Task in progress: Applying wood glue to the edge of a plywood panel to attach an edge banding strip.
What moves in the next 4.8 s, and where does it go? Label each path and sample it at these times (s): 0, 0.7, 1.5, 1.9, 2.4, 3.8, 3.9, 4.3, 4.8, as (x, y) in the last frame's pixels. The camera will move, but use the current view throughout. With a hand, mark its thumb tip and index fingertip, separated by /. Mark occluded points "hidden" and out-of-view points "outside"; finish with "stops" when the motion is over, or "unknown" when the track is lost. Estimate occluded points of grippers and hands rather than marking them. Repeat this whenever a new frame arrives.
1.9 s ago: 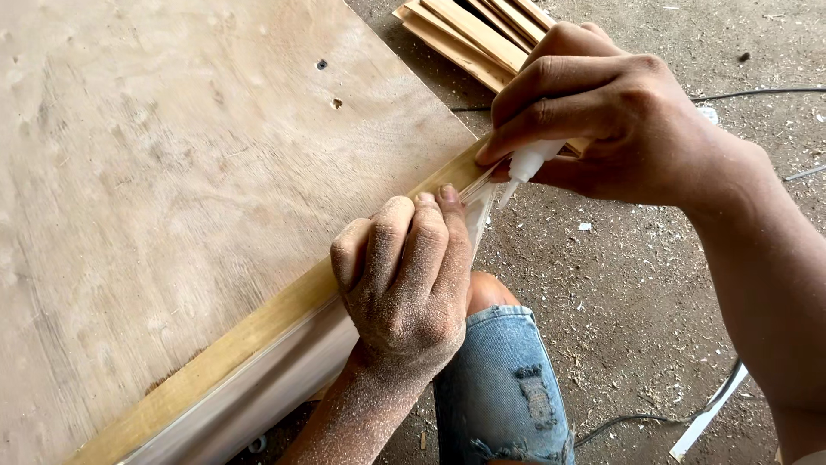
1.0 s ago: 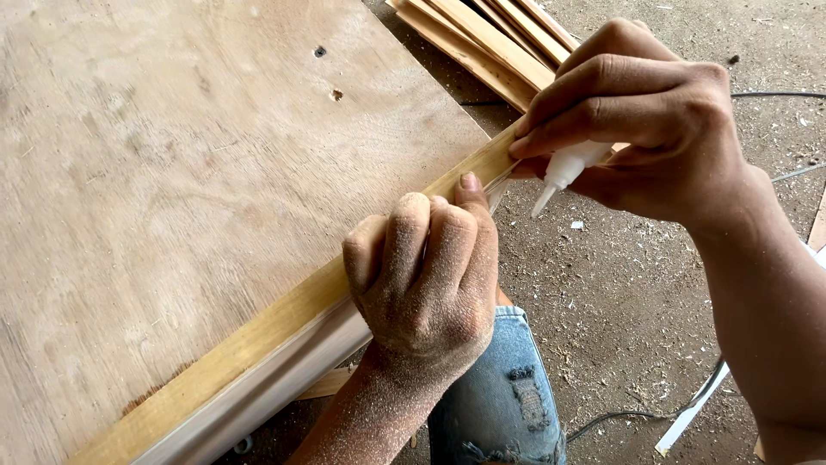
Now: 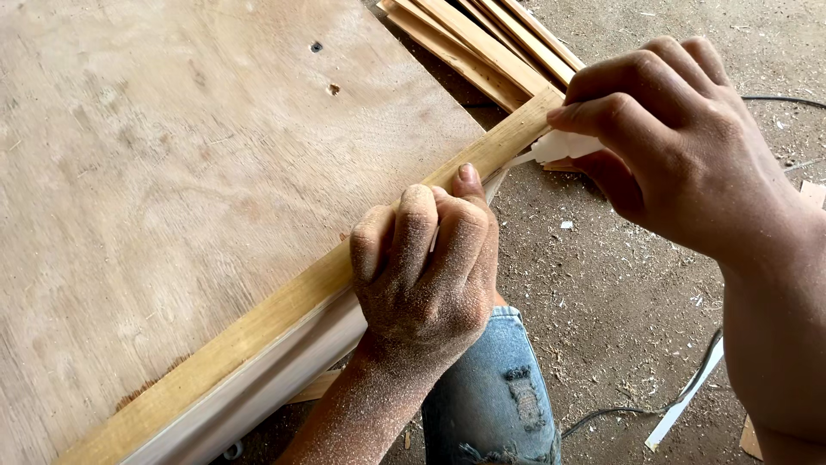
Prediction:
small white glue bottle: (565, 146) (586, 142) (575, 144) (610, 88) (588, 86) (597, 88) (593, 93) (519, 53) (468, 70)
left hand: (470, 172)/(460, 202) (474, 175)/(467, 192) (470, 181)/(468, 201) (465, 181)/(458, 183) (468, 190)/(458, 184) (488, 254)/(460, 188) (481, 252)/(468, 188) (500, 236)/(508, 213) (492, 221)/(487, 197)
right hand: (555, 143)/(559, 117) (564, 150)/(579, 116) (519, 157)/(528, 126) (579, 150)/(554, 80) (539, 143)/(537, 114) (539, 142)/(533, 118) (533, 148)/(531, 120) (527, 114)/(472, 88) (460, 105)/(450, 106)

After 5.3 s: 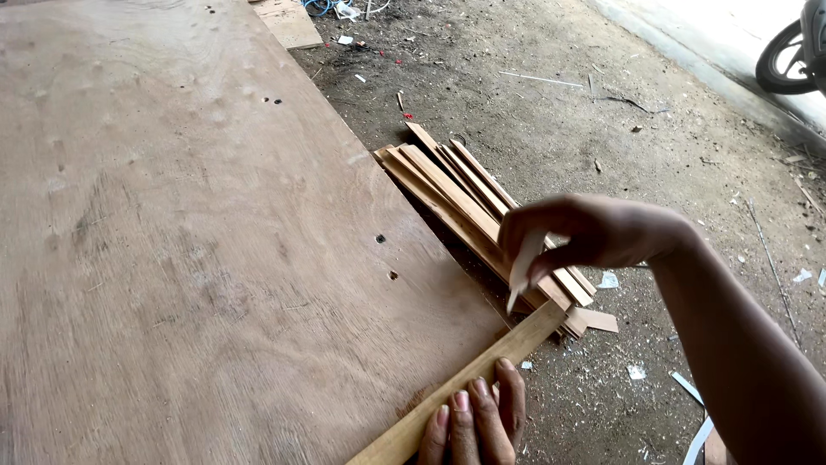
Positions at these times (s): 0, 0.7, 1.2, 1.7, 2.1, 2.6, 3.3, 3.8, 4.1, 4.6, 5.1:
small white glue bottle: (525, 261) (620, 321) (600, 324) (608, 324) (604, 317) (595, 357) (594, 371) (594, 380) (615, 337) (602, 335) (600, 334)
left hand: (507, 380)/(504, 361) (517, 378)/(511, 356) (525, 387)/(511, 360) (512, 410)/(504, 363) (529, 375)/(513, 352) (539, 370)/(526, 350) (544, 378)/(532, 357) (546, 383)/(532, 360) (534, 408)/(524, 355) (525, 394)/(516, 358) unknown
right hand: (530, 280)/(511, 276) (563, 328)/(569, 301) (557, 339)/(556, 322) (569, 339)/(563, 320) (572, 339)/(560, 302) (582, 377)/(583, 338) (574, 389)/(592, 362) (573, 402)/(591, 366) (584, 356)/(579, 320) (566, 344)/(566, 328) (565, 347)/(567, 320)

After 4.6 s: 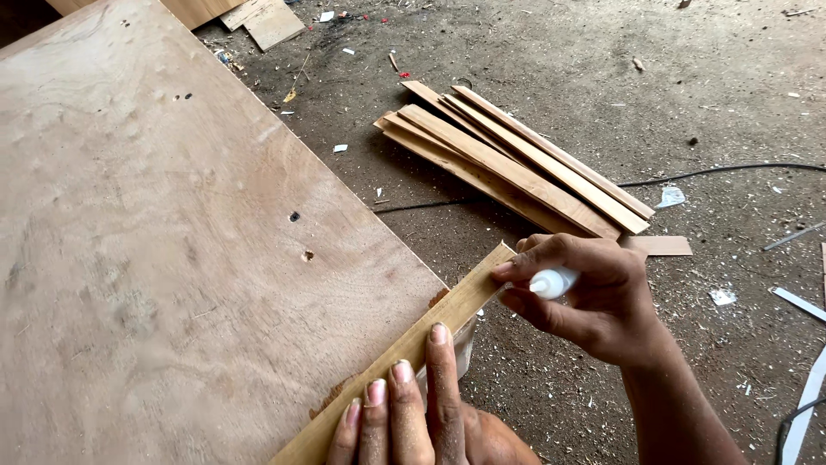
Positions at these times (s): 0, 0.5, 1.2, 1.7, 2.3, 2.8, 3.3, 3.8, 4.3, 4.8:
small white glue bottle: (552, 282) (558, 278) (481, 383) (486, 388) (468, 421) (455, 413) outside outside outside outside
right hand: (505, 302)/(504, 282) (516, 304)/(514, 269) (467, 406)/(459, 363) (471, 412)/(471, 369) (451, 443)/(452, 400) (446, 441)/(431, 394) outside outside outside outside

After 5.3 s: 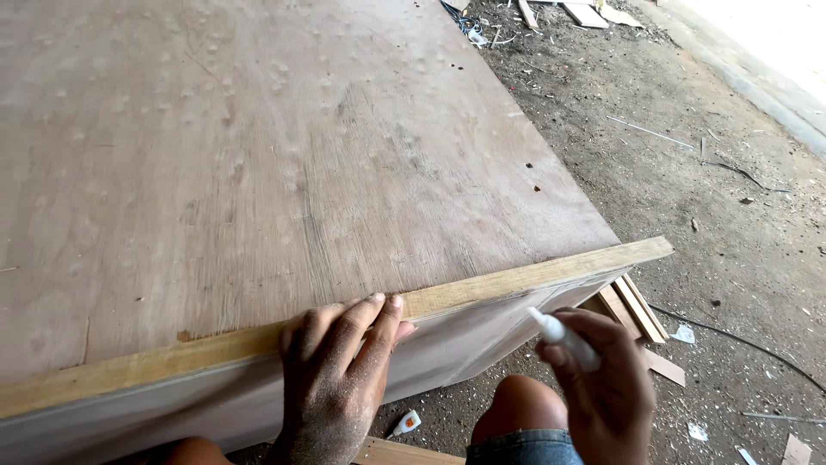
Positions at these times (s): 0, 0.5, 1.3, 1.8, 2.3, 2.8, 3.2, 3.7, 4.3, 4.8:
small white glue bottle: (567, 341) (490, 350) (475, 347) (473, 349) (471, 349) (469, 352) (468, 357) (436, 380) (364, 399) (357, 389)
left hand: (408, 320)/(399, 301) (370, 333)/(365, 316) (357, 360)/(365, 321) (351, 374)/(366, 321) (346, 384)/(364, 321) (346, 390)/(365, 321) (347, 399)/(362, 322) (299, 366)/(300, 333) (249, 374)/(253, 364) (255, 372)/(259, 356)
right hand: (550, 353)/(561, 322) (475, 358)/(484, 329) (461, 357)/(470, 324) (458, 358)/(468, 327) (453, 354)/(463, 325) (448, 358)/(460, 329) (448, 362)/(461, 329) (417, 382)/(425, 353) (346, 406)/(348, 378) (341, 393)/(343, 367)

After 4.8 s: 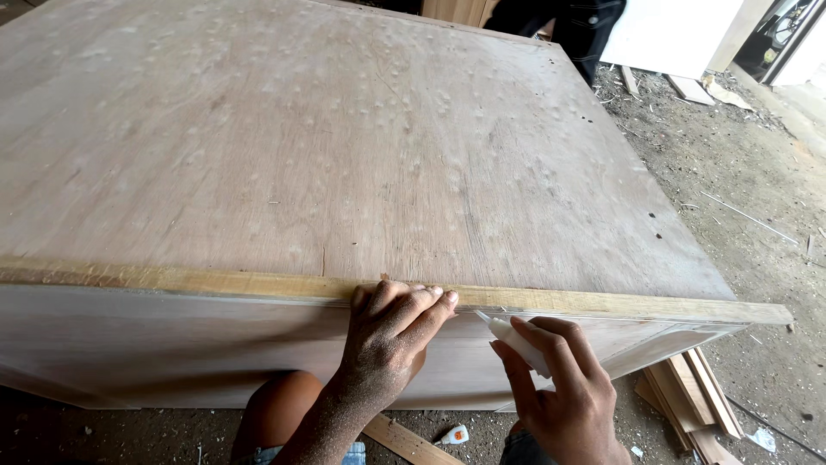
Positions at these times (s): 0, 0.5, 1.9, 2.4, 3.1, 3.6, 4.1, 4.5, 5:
small white glue bottle: (520, 344) (518, 348) (541, 338) (525, 340) (517, 339) (535, 343) (523, 331) (526, 314) (523, 318)
left hand: (447, 310)/(454, 298) (431, 315)/(453, 299) (438, 320)/(456, 291) (438, 317)/(457, 289) (434, 318)/(457, 289) (431, 321)/(457, 289) (404, 320)/(427, 281) (393, 320)/(429, 290) (358, 282)/(356, 276)
right hand: (503, 345)/(515, 323) (498, 348)/(512, 328) (525, 341)/(538, 319) (506, 340)/(520, 321) (496, 335)/(513, 318) (513, 342)/(530, 323) (514, 338)/(520, 319) (515, 318)/(521, 312) (515, 318)/(520, 318)

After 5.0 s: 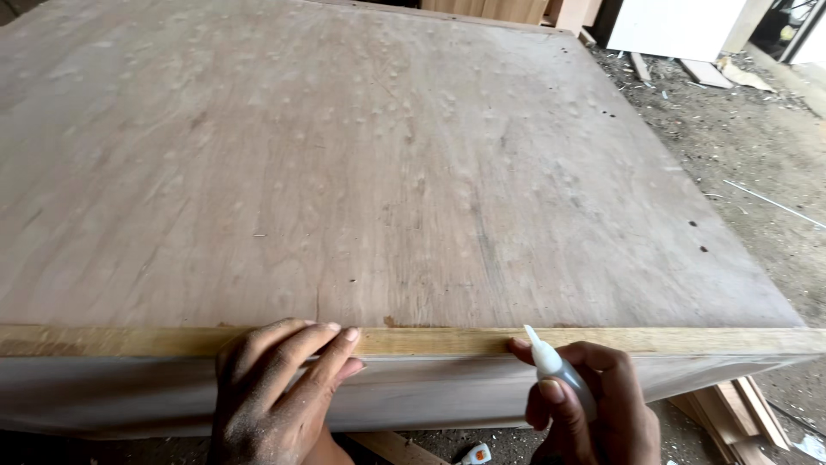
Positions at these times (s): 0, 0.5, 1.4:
small white glue bottle: (559, 375) (544, 380) (442, 402)
left hand: (357, 338)/(354, 336) (358, 350)/(351, 334) (351, 359)/(345, 339)
right hand: (550, 376)/(554, 371) (519, 389)/(543, 350) (424, 397)/(439, 379)

